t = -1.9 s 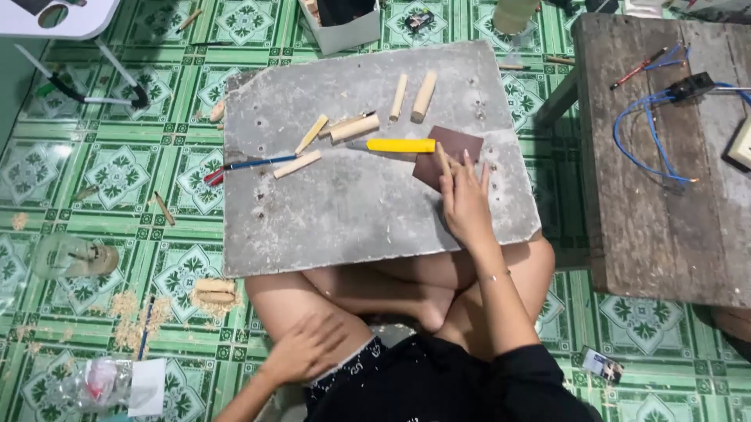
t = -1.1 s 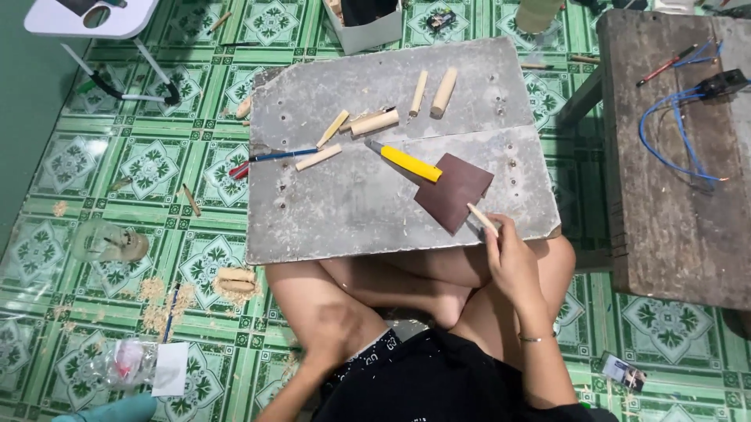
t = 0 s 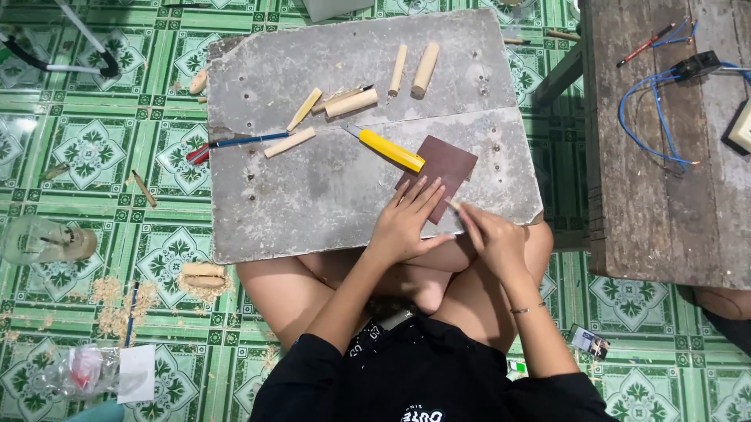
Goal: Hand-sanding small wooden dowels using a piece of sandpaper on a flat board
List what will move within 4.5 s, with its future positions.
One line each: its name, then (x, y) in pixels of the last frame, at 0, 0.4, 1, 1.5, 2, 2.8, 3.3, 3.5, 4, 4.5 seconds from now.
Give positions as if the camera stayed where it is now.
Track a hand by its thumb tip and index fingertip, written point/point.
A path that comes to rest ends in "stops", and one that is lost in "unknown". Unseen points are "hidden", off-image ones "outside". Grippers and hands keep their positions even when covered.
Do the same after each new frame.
thin pointed wooden dowel: (456, 209) (453, 209) (456, 207) (459, 210) (451, 213) (455, 205) (446, 215) (439, 222) stops
left hand: (453, 237)/(444, 188) (449, 248)/(442, 190) (446, 249)/(441, 190) (442, 248)/(441, 191) stops
right hand: (462, 217)/(460, 207) (457, 219)/(456, 211) (464, 216)/(458, 207) (464, 218)/(463, 207) (465, 225)/(454, 211) (468, 219)/(456, 205) (460, 227)/(448, 212) (450, 234)/(439, 220) (449, 236)/(440, 222) (456, 240)/(441, 221)

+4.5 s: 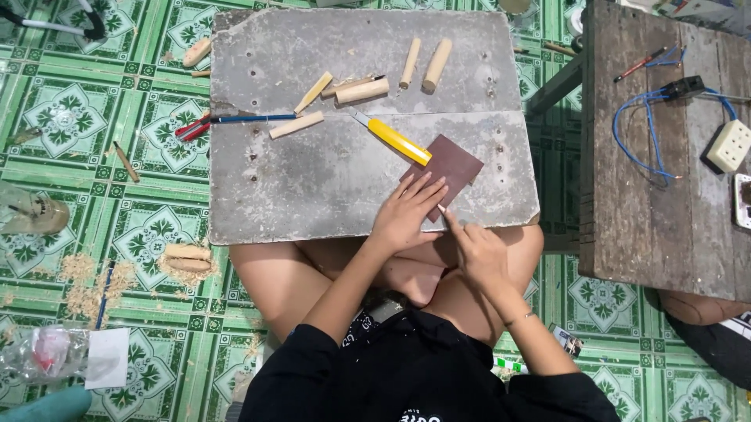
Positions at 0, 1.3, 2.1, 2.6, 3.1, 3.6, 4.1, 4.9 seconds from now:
thin pointed wooden dowel: (446, 216) (448, 237) (447, 240) (442, 243) (438, 244) (441, 239) (443, 239) (450, 244)
reddish-brown sandpaper sheet: (442, 176) (438, 193) stops
left hand: (439, 241)/(446, 191) (427, 247)/(444, 208) (417, 234)/(442, 209) stops
right hand: (459, 235)/(446, 215) (443, 239)/(443, 229) (444, 237)/(444, 231) (436, 243)/(437, 234) (435, 247)/(435, 241) (443, 249)/(444, 243) (444, 247)/(443, 244) (449, 242)/(450, 237)

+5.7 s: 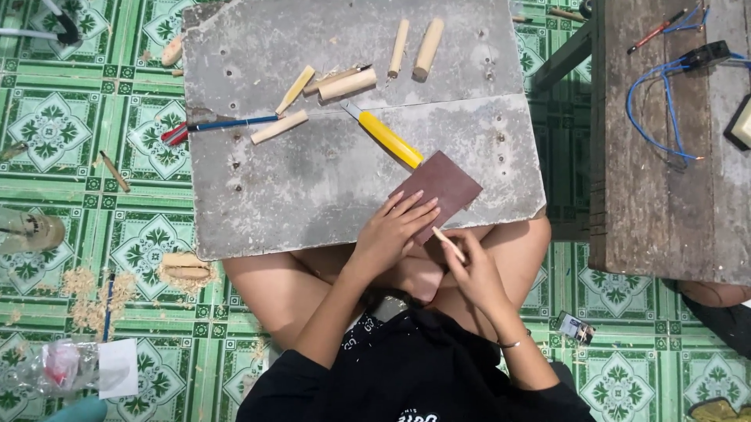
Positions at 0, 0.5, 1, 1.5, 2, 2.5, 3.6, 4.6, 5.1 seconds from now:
thin pointed wooden dowel: (448, 244) (453, 232) (454, 232) (458, 229) (455, 234) (449, 234) (438, 244) (444, 234) (448, 229)
right hand: (441, 248)/(441, 235) (453, 241)/(453, 232) (453, 238)/(452, 232) (454, 234)/(454, 227) (451, 237)/(453, 226) (443, 240)/(445, 230) (435, 250)/(435, 243) (442, 244)/(447, 235) (449, 236)/(450, 230)

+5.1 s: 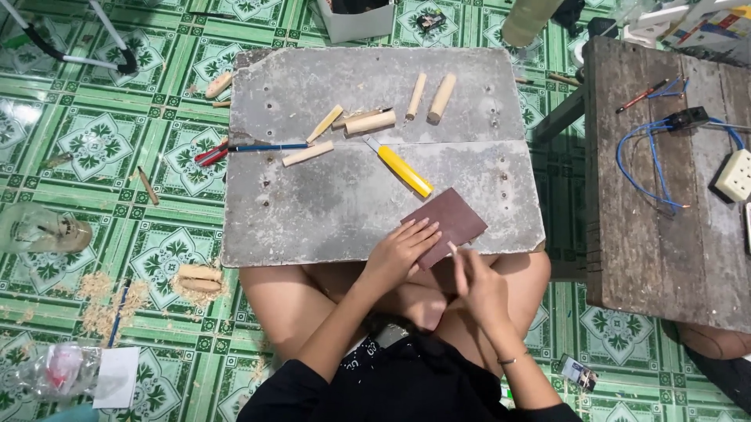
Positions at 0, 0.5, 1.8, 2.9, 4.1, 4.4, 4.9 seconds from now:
thin pointed wooden dowel: (455, 254) (444, 264) (458, 259) (451, 264) (438, 264) stops
right hand: (456, 261)/(457, 255) (444, 273)/(445, 267) (455, 267)/(457, 259) (446, 272)/(447, 265) (438, 274)/(436, 265) (450, 268)/(447, 260) (445, 276)/(441, 266)

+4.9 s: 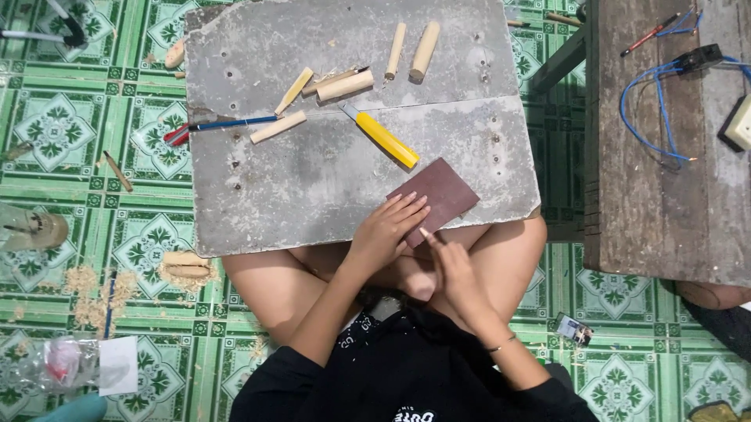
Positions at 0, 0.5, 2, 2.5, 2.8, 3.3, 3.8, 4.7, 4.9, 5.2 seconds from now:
thin pointed wooden dowel: (428, 238) (437, 239) (448, 235) (440, 244) (443, 238) (439, 237) (441, 236) (435, 241) stops
right hand: (433, 252)/(427, 241) (443, 253)/(433, 245) (453, 244)/(449, 232) (436, 248)/(434, 233) (442, 246)/(442, 235) (439, 249)/(441, 244) (440, 249)/(443, 248) (434, 255)/(437, 254) (443, 256)/(438, 247) (444, 256)/(442, 252)

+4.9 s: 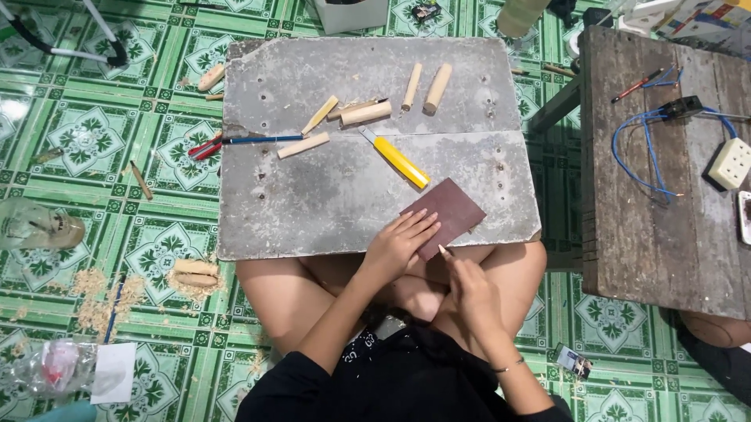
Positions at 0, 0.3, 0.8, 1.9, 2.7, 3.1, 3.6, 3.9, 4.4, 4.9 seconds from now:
thin pointed wooden dowel: (446, 254) (443, 253) (458, 249) (454, 244) (446, 252) (455, 247) (460, 249) (452, 257) (455, 250) (456, 250)
right hand: (451, 270)/(447, 262) (451, 272)/(449, 269) (458, 256)/(460, 246) (458, 256)/(453, 245) (449, 269)/(443, 252) (454, 263)/(454, 252) (464, 258)/(460, 243) (446, 267)/(441, 248) (451, 261)/(448, 247) (457, 263)/(455, 245)

